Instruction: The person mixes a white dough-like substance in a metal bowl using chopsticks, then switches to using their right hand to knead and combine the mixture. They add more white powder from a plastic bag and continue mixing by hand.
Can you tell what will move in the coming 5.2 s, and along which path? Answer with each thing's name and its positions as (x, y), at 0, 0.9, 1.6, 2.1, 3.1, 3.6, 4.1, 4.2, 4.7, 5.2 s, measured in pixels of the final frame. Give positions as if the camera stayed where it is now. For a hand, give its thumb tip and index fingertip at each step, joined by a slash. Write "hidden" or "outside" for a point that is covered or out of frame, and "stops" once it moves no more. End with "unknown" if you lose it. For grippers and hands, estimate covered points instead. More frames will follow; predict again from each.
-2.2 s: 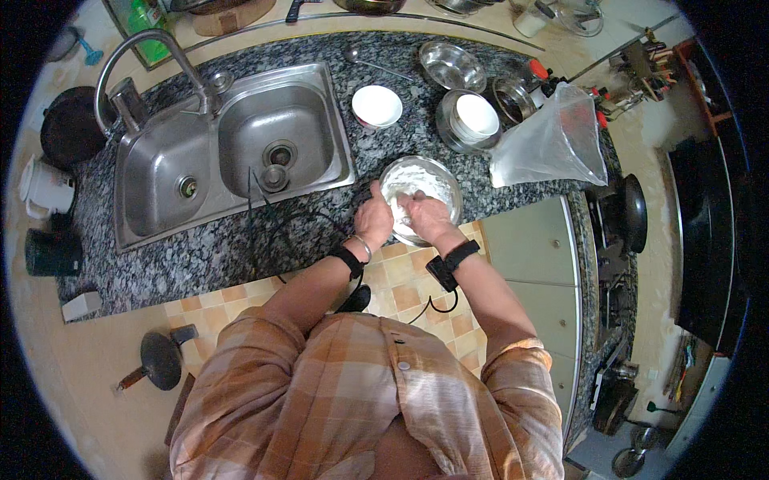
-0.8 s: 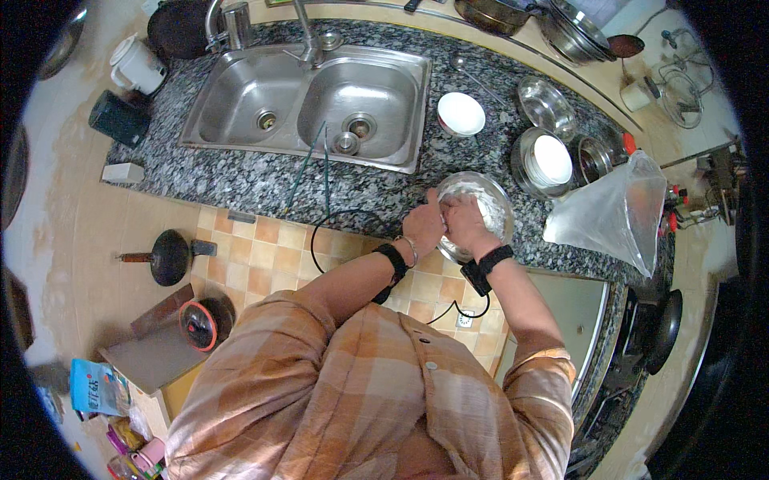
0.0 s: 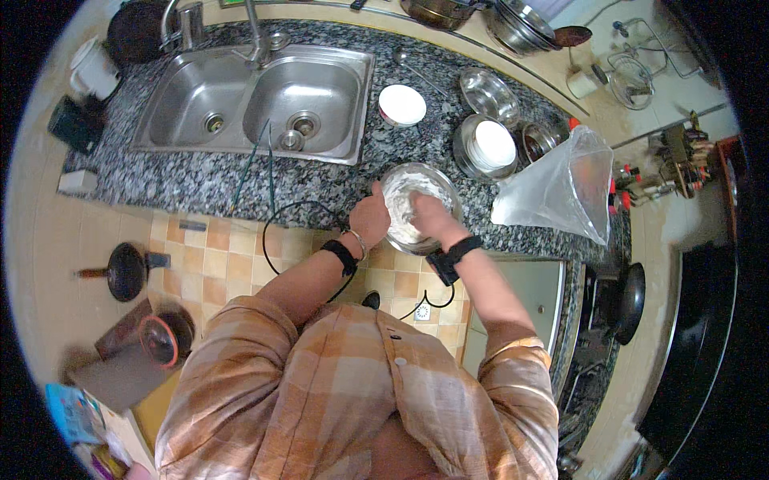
right hand: (415, 214)/(413, 201) (416, 220)/(421, 197) (412, 222)/(419, 202) (413, 219)/(417, 205) (417, 221)/(427, 205) (415, 228)/(414, 212) (417, 211)/(428, 193) (427, 212)/(441, 195) (404, 221)/(408, 214) (416, 228)/(429, 214)

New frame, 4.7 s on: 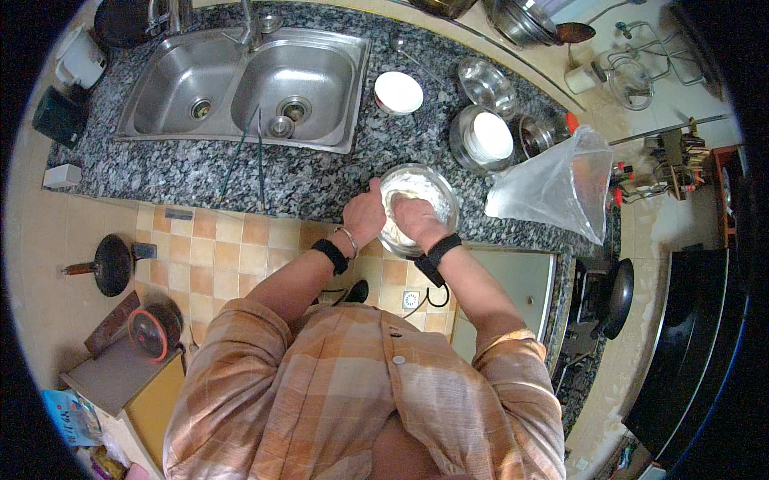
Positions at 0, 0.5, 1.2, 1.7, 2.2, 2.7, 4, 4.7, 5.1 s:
right hand: (397, 212)/(401, 205) (409, 220)/(423, 205) (413, 218)/(412, 208) (388, 215)/(400, 196) (420, 228)/(425, 203) (404, 217)/(410, 206) (386, 204)/(388, 198) (397, 195)/(399, 194) (391, 232)/(388, 231)

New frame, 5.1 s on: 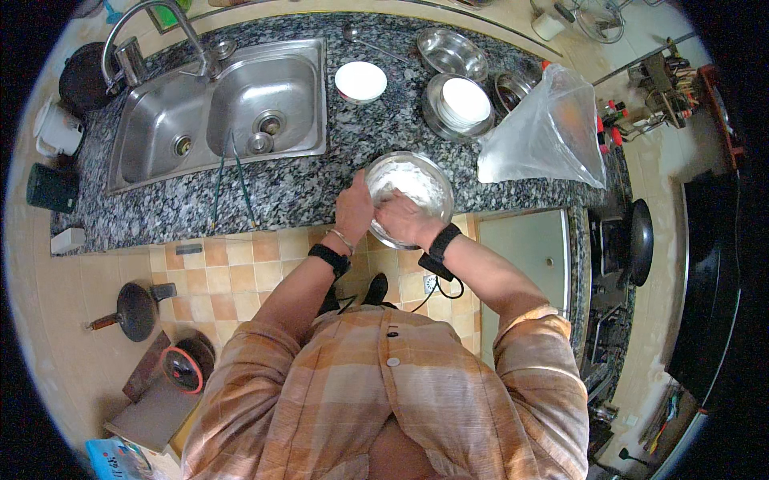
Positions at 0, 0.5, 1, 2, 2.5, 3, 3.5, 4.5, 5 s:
white floury dough: (408, 192) (398, 206) (404, 193) (399, 202) (406, 192) (409, 192) (414, 196) (406, 202) (405, 200)
right hand: (386, 221)/(382, 220) (394, 185)/(394, 185) (387, 223)/(382, 218) (388, 178)/(389, 176) (393, 224)/(386, 221) (391, 220)/(387, 215) (391, 212)/(389, 210) (420, 209)/(413, 186) (419, 202)/(421, 178)

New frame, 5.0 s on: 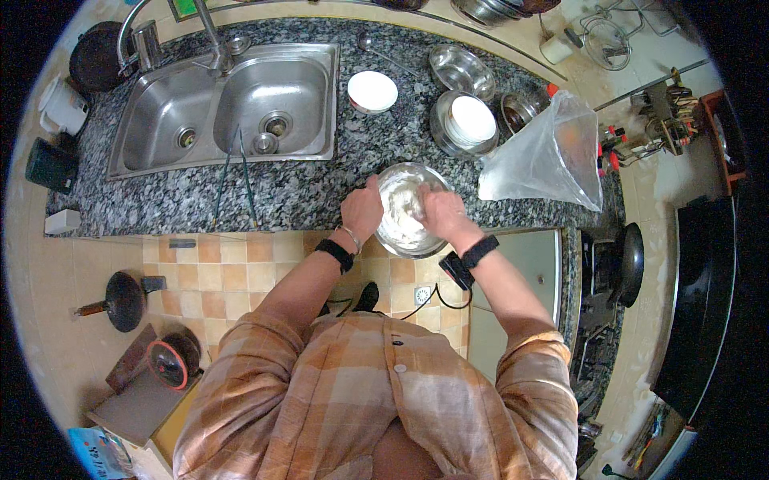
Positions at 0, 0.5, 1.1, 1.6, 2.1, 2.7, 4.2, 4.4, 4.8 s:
right hand: (420, 215)/(423, 191) (398, 217)/(397, 212) (404, 222)/(417, 203) (404, 214)/(406, 210) (410, 215)/(415, 193) (417, 204)/(426, 185) (404, 211)/(404, 204) (388, 210)/(389, 209) (406, 207)/(417, 196)

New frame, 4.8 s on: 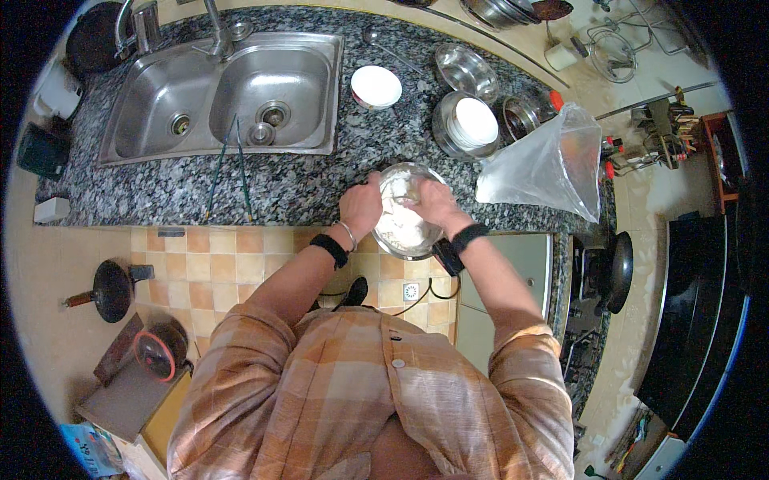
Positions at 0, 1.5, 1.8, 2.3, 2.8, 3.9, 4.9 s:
metal mixing bowl: (410, 210) (400, 198) stops
white floury dough: (404, 214) (393, 196) (391, 197) (399, 191) (392, 199) (392, 198) (399, 191)
left hand: (375, 192)/(372, 177) (361, 180)/(360, 165) (361, 180)/(360, 166) stops
right hand: (404, 206)/(415, 195) (395, 216)/(415, 201) (397, 206)/(409, 189) (387, 205)/(388, 206) (402, 207)/(411, 188) (397, 207)/(412, 186) (386, 201)/(388, 198)

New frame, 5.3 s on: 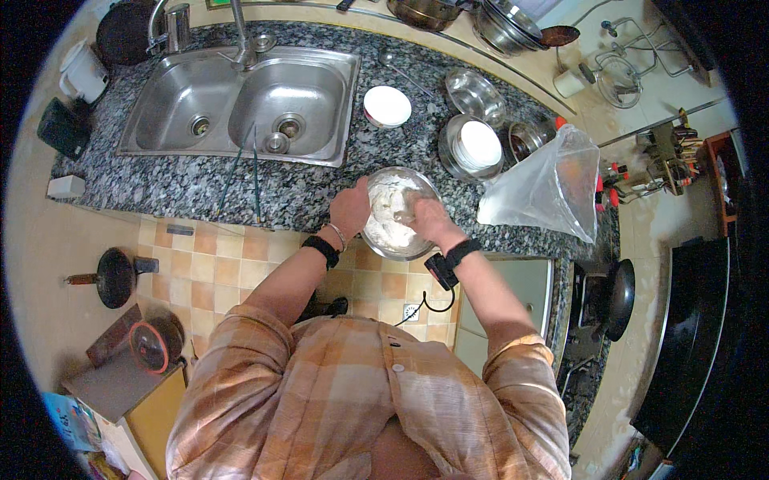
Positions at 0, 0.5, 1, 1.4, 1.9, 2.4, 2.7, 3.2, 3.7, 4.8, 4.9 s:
right hand: (398, 221)/(407, 198) (395, 213)/(405, 200) (381, 223)/(387, 216) (390, 214)/(406, 203) (412, 219)/(420, 206) (386, 224)/(394, 218) (395, 226)/(414, 212) (405, 218)/(413, 202) (393, 223)/(400, 208) (383, 222)/(385, 221) (380, 225)/(383, 220)

